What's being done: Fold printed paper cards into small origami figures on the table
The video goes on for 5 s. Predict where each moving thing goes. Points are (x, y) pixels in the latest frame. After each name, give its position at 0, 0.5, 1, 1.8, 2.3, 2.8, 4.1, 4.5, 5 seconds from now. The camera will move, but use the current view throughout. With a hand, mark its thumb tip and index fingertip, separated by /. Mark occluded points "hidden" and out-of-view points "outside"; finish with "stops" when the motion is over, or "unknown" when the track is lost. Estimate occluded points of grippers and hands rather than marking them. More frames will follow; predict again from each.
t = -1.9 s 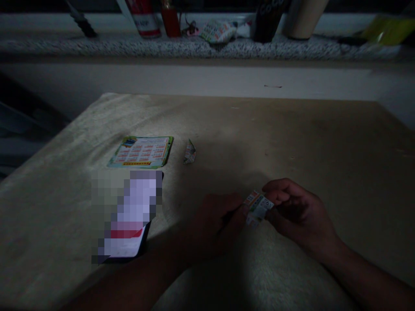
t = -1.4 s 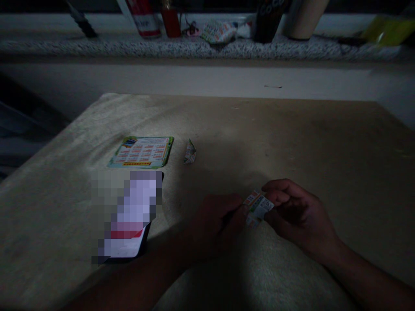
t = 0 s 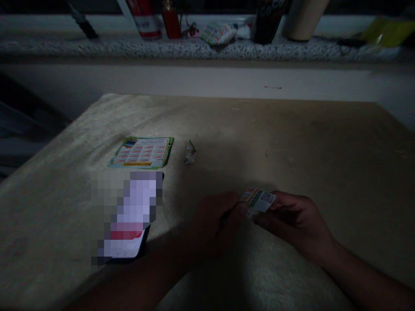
partly folded printed paper card: (257, 202) (253, 205) (251, 212) (251, 219) (247, 218) (249, 215) (250, 209) stops
left hand: (246, 209)/(247, 221) (256, 222)/(238, 236) (260, 229)/(264, 244) (250, 212)/(245, 214) (246, 206)/(245, 208) (245, 201)/(245, 205) (247, 219)/(246, 215) (244, 215)/(245, 215) (240, 210)/(239, 212)
right hand: (256, 221)/(256, 215) (259, 214)/(259, 218) (261, 221)/(269, 244) (251, 215)/(251, 222) (248, 212)/(251, 217) (251, 206)/(254, 217) (262, 216)/(255, 215) (263, 215)/(257, 216) (262, 210)/(257, 213)

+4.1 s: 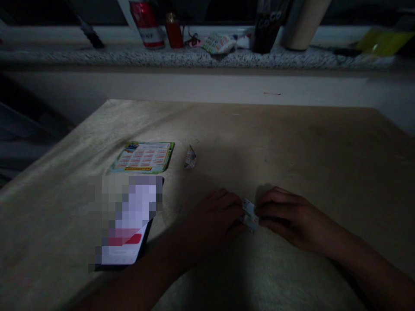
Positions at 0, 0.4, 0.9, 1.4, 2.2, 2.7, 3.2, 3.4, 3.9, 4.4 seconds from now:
left hand: (247, 226)/(246, 221) (243, 221)/(245, 221) (239, 216)/(239, 219) (242, 213)/(238, 213) (239, 208)/(238, 208) (239, 207)/(236, 208) stops
right hand: (261, 223)/(254, 222) (262, 222)/(256, 222) (261, 217)/(256, 220) (260, 212)/(257, 214) (257, 205)/(259, 214) stops

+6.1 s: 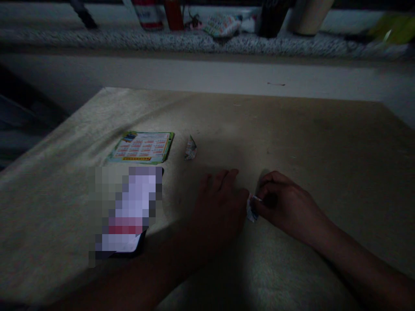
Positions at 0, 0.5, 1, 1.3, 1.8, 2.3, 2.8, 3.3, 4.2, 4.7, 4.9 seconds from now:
left hand: (244, 202)/(244, 197) (243, 203)/(244, 198) (244, 210)/(245, 199) (245, 217)/(247, 198) (247, 202)/(250, 197) (252, 219)/(252, 189) (259, 204)/(256, 211) (260, 205)/(257, 212) (260, 208)/(259, 219) (261, 207)/(268, 221) (253, 200)/(258, 207)
right hand: (257, 200)/(261, 205) (260, 200)/(264, 207) (269, 207)/(265, 208) (268, 201)/(266, 205) (255, 200)/(266, 207) (266, 211)/(271, 198) (260, 210)/(267, 223) (260, 209)/(266, 222) (261, 213)/(265, 220) (267, 210)/(270, 226) (277, 195)/(268, 216)

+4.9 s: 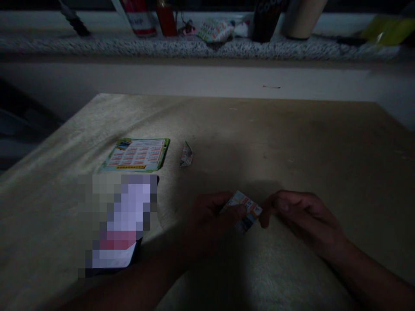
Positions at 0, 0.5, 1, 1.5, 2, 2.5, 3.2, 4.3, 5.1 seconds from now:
partly folded printed paper card: (244, 211) (249, 214) (257, 221) (264, 221) (265, 218) (264, 218) (266, 220) (269, 212) (270, 209)
left hand: (249, 209)/(255, 215) (256, 215)/(263, 225) (262, 221)/(263, 229) (261, 221)/(257, 228) (259, 220)/(252, 232) (260, 220)/(253, 226) (262, 219)/(240, 228) (253, 217)/(249, 225) (254, 217)/(256, 219)
right hand: (274, 203)/(266, 225) (262, 217)/(266, 233) unknown

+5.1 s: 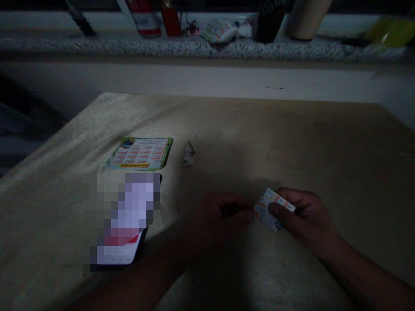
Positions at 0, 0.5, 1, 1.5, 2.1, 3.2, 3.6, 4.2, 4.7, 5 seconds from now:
partly folded printed paper card: (273, 209) (272, 211) (268, 213) (264, 215) (261, 215) (255, 214) (254, 213) (254, 218) (257, 218) (259, 210)
left hand: (257, 216)/(259, 218) (258, 220)/(258, 223) (257, 216)/(247, 225) (255, 219)/(244, 224) (255, 220)/(245, 224) (253, 221)/(250, 228) (254, 223)/(249, 232) (254, 223)/(253, 235) (258, 216)/(256, 225) (246, 201)/(250, 206)
right hand: (264, 206)/(269, 218) (262, 211)/(267, 222) (260, 214)/(268, 228) (257, 215)/(265, 233) (256, 216)/(263, 232) (256, 218)/(262, 230) (256, 221)/(267, 235) (257, 220)/(262, 236) (263, 213)/(265, 229) (270, 208)/(269, 223)

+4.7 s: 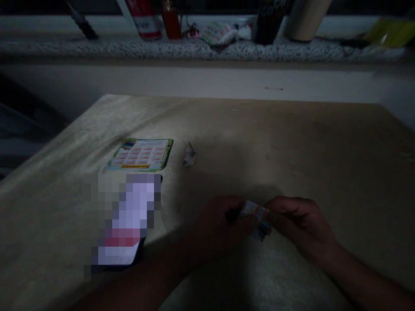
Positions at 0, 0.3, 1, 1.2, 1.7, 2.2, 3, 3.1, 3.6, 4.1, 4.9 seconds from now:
partly folded printed paper card: (257, 219) (258, 211) (258, 208) (260, 205) (262, 204) (262, 202) (266, 207) (266, 206) (263, 204) (262, 195) (257, 200)
left hand: (258, 217)/(256, 226) (246, 202)/(250, 207) (253, 215)/(253, 193) (254, 217)/(254, 194) (258, 218)/(252, 191) (258, 218)/(253, 194) (263, 225)/(260, 202) (261, 223)/(256, 202) (251, 202)/(247, 204) (249, 199)/(243, 201) (243, 205)/(246, 194)
right hand: (262, 214)/(264, 230) (269, 209)/(269, 224) (261, 215)/(262, 215) (261, 212)/(261, 212) (262, 212)/(267, 217) (260, 209)/(265, 213) (259, 209)/(263, 214) (259, 209)/(264, 214) (262, 209)/(262, 216) (262, 207)/(269, 220) (270, 208)/(267, 204)

